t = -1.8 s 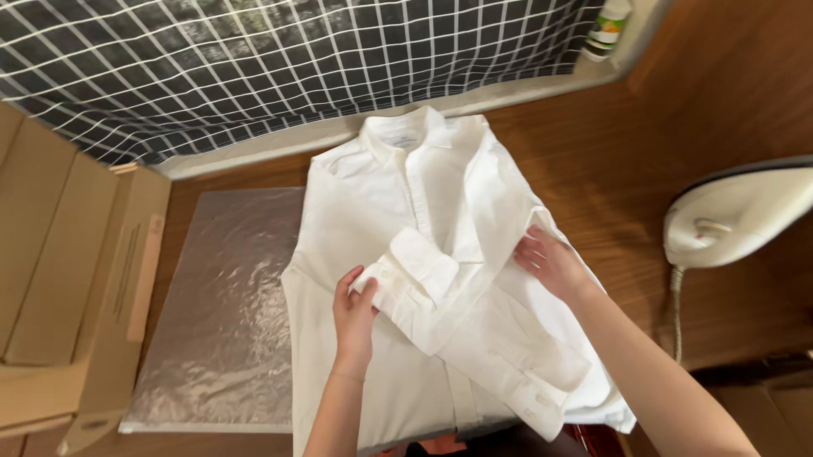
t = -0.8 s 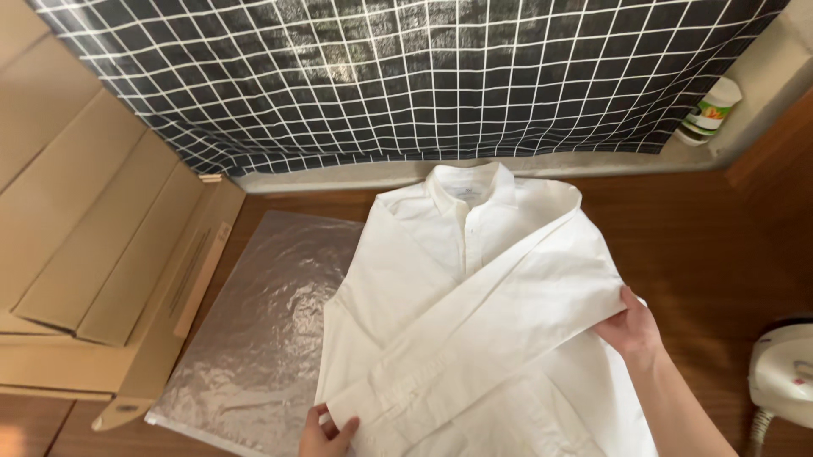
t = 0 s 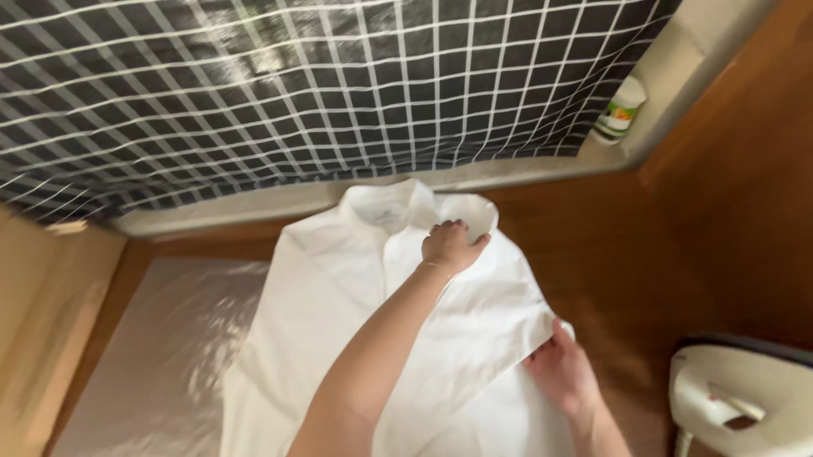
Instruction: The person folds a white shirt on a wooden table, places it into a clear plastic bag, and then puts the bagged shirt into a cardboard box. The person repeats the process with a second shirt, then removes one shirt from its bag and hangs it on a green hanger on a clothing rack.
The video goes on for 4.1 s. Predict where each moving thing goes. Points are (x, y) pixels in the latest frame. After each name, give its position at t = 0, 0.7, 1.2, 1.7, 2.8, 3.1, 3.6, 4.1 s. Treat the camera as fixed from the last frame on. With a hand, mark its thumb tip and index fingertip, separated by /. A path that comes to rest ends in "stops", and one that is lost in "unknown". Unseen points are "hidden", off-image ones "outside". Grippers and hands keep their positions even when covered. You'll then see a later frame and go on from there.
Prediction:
white button-up shirt: (400, 336) (405, 317) (402, 341) (402, 341) (406, 349) (418, 454) outside (427, 400)
left hand: (486, 236)/(461, 238) (498, 236)/(500, 209) (475, 330)/(459, 291) (382, 400)/(373, 359) (237, 303)/(238, 287) outside (238, 363)/(237, 397) (263, 295)/(259, 303)
right hand: (550, 322)/(535, 315) (590, 353)/(605, 361) (475, 271)/(480, 238) (500, 240)/(515, 219) (549, 264)/(547, 252) (595, 416)/(579, 404) (531, 324)/(551, 338) (513, 249)/(528, 253)

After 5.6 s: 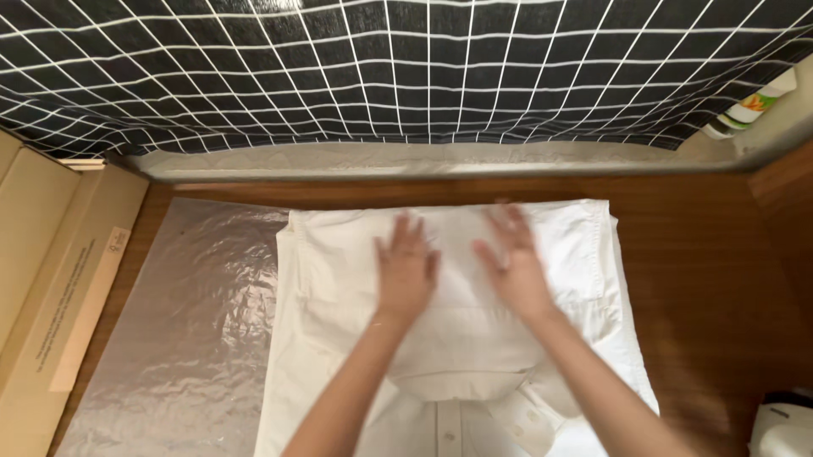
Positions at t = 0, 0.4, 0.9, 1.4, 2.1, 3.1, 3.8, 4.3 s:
white button-up shirt: (455, 330) (455, 330) (450, 341) (454, 369) outside outside outside (467, 409)
left hand: (428, 259)/(417, 225) (377, 254)/(365, 225) (316, 269)/(274, 262) (249, 322)/(250, 309) outside outside outside/(422, 456) (445, 367)/(417, 325)
right hand: (479, 247)/(484, 216) (530, 241)/(541, 216) (565, 274)/(617, 258) (657, 327)/(653, 300) outside outside outside/(446, 438) (468, 344)/(479, 304)

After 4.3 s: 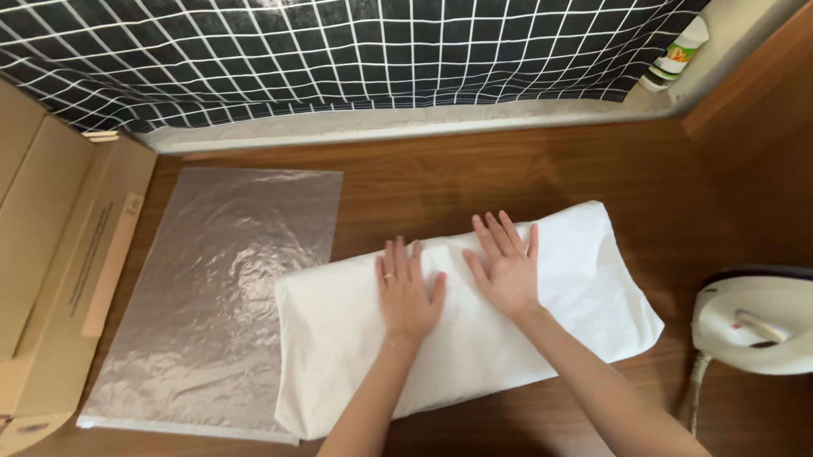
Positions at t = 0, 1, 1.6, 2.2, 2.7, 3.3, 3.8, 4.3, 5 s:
white button-up shirt: (464, 317) (461, 314) (461, 314) (462, 325) (434, 331) (590, 78) (442, 352) (457, 337) (469, 326)
left hand: (442, 284)/(416, 250) (438, 347)/(419, 308) (357, 337)/(330, 312) (467, 276)/(436, 236) (450, 262)/(432, 259) (461, 99)/(452, 86) (352, 394)/(353, 392) (390, 340)/(372, 341) (394, 346)/(376, 327)
right hand: (461, 262)/(468, 226) (448, 347)/(436, 317) (580, 320)/(589, 296) (516, 398)/(509, 394) (468, 346)/(488, 343) (636, 155)/(681, 126) (473, 445)/(474, 445) (496, 396)/(502, 381) (522, 375)/(515, 374)

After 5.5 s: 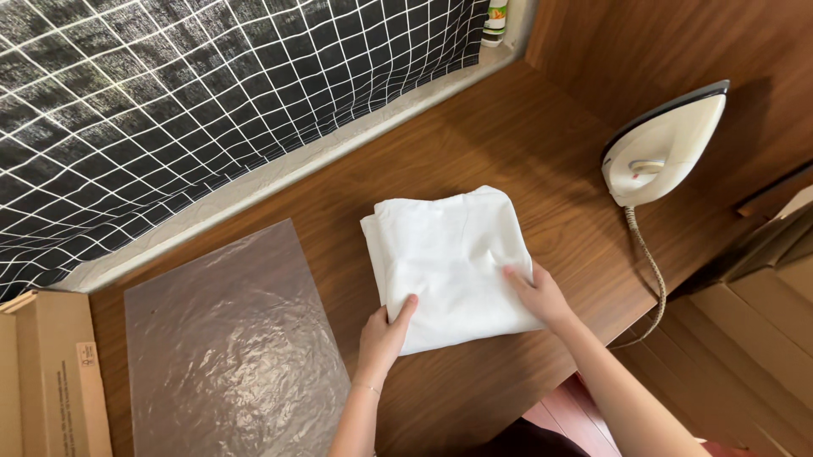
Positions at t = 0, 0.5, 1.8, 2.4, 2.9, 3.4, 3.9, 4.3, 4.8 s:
white button-up shirt: (451, 269) (449, 260) (452, 256) (465, 254) (480, 267) (482, 228) stops
clear plastic zip bag: (235, 349) (235, 349) (233, 385) (240, 395) (281, 376) (280, 402) (275, 412) (275, 412) (278, 444)
left hand: (411, 299)/(410, 318) (395, 292)/(403, 317) outside/(294, 419) (333, 357)/(334, 362) (365, 372)/(333, 336) (361, 363)/(316, 349) (419, 359)/(414, 332) (442, 348)/(437, 345) (456, 354)/(453, 350)
right hand: (504, 270)/(504, 267) (508, 273)/(512, 294) (456, 292)/(450, 268) (493, 279)/(478, 266) (485, 364)/(473, 302) (506, 306)/(491, 276) (441, 370)/(456, 359) (448, 365)/(462, 358) (457, 361)/(461, 365)

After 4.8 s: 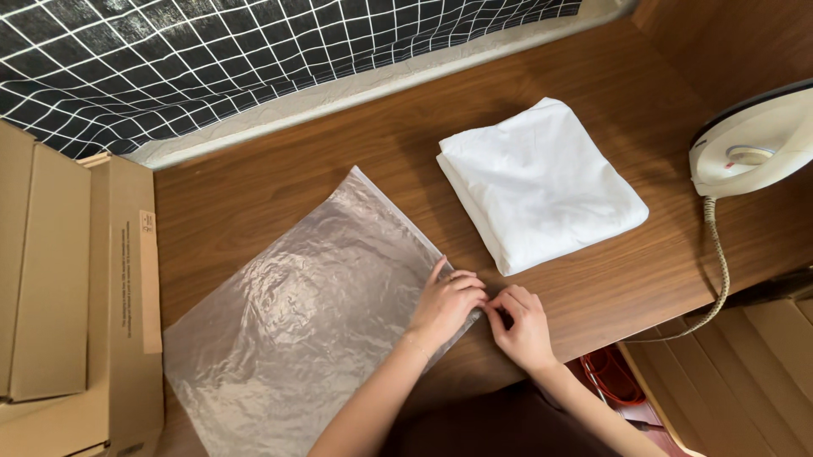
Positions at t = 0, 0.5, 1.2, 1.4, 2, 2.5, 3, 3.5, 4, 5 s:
white button-up shirt: (540, 185) (540, 185) (540, 185) (540, 185) (540, 185) (540, 185) (540, 185) (540, 185) (534, 206) (531, 214)
clear plastic zip bag: (318, 324) (316, 329) (316, 332) (318, 335) (321, 339) (322, 328) (318, 294) (309, 286) (321, 281) (324, 285)
left hand: (484, 303)/(482, 300) (438, 282)/(433, 280) (435, 271)/(431, 268) (398, 252)/(395, 250) (308, 233)/(305, 232) (403, 295)/(362, 264) (425, 265)/(410, 260) (426, 278)/(430, 270) (443, 271)/(428, 257) (448, 268)/(442, 261)
right hand: (484, 310)/(487, 314) (481, 309)/(487, 316) (484, 310)/(490, 316) (484, 310)/(491, 317) (482, 313)/(489, 320) (483, 316)/(488, 317) (456, 320)/(456, 301) (543, 271)/(525, 210) (497, 274)/(490, 229) (525, 325)/(499, 261)

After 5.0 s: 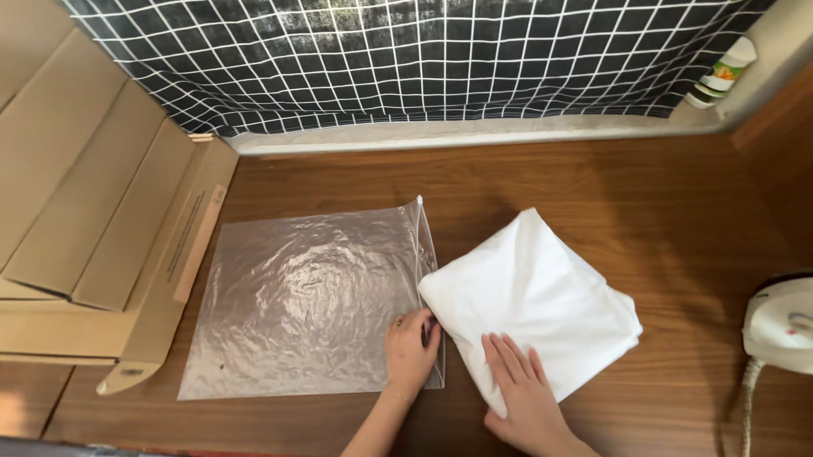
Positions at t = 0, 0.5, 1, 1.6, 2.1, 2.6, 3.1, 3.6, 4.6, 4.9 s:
white button-up shirt: (528, 308) (496, 279) (476, 256) (465, 259) (456, 265) (447, 287) (451, 314) (473, 337) (526, 295) (507, 295)
clear plastic zip bag: (315, 302) (314, 305) (302, 318) (296, 320) (283, 328) (278, 349) (277, 346) (315, 281) (497, 202) (494, 204)
left hand: (432, 329)/(428, 320) (438, 322)/(448, 308) (424, 354)/(420, 349) (428, 370)/(428, 370) (415, 354)/(409, 355) (412, 296)/(405, 290) (386, 251)/(379, 250) (447, 242)/(439, 237) (434, 277)/(431, 256) (417, 293)/(416, 268)
right hand: (488, 417)/(481, 342) (480, 373)/(451, 315) (496, 377)/(458, 316) (448, 324)/(423, 309) (424, 336)/(402, 316) (456, 278)/(457, 259) (463, 284)/(476, 277) (489, 319)/(495, 301) (565, 298)/(556, 294) (510, 330)/(506, 316)

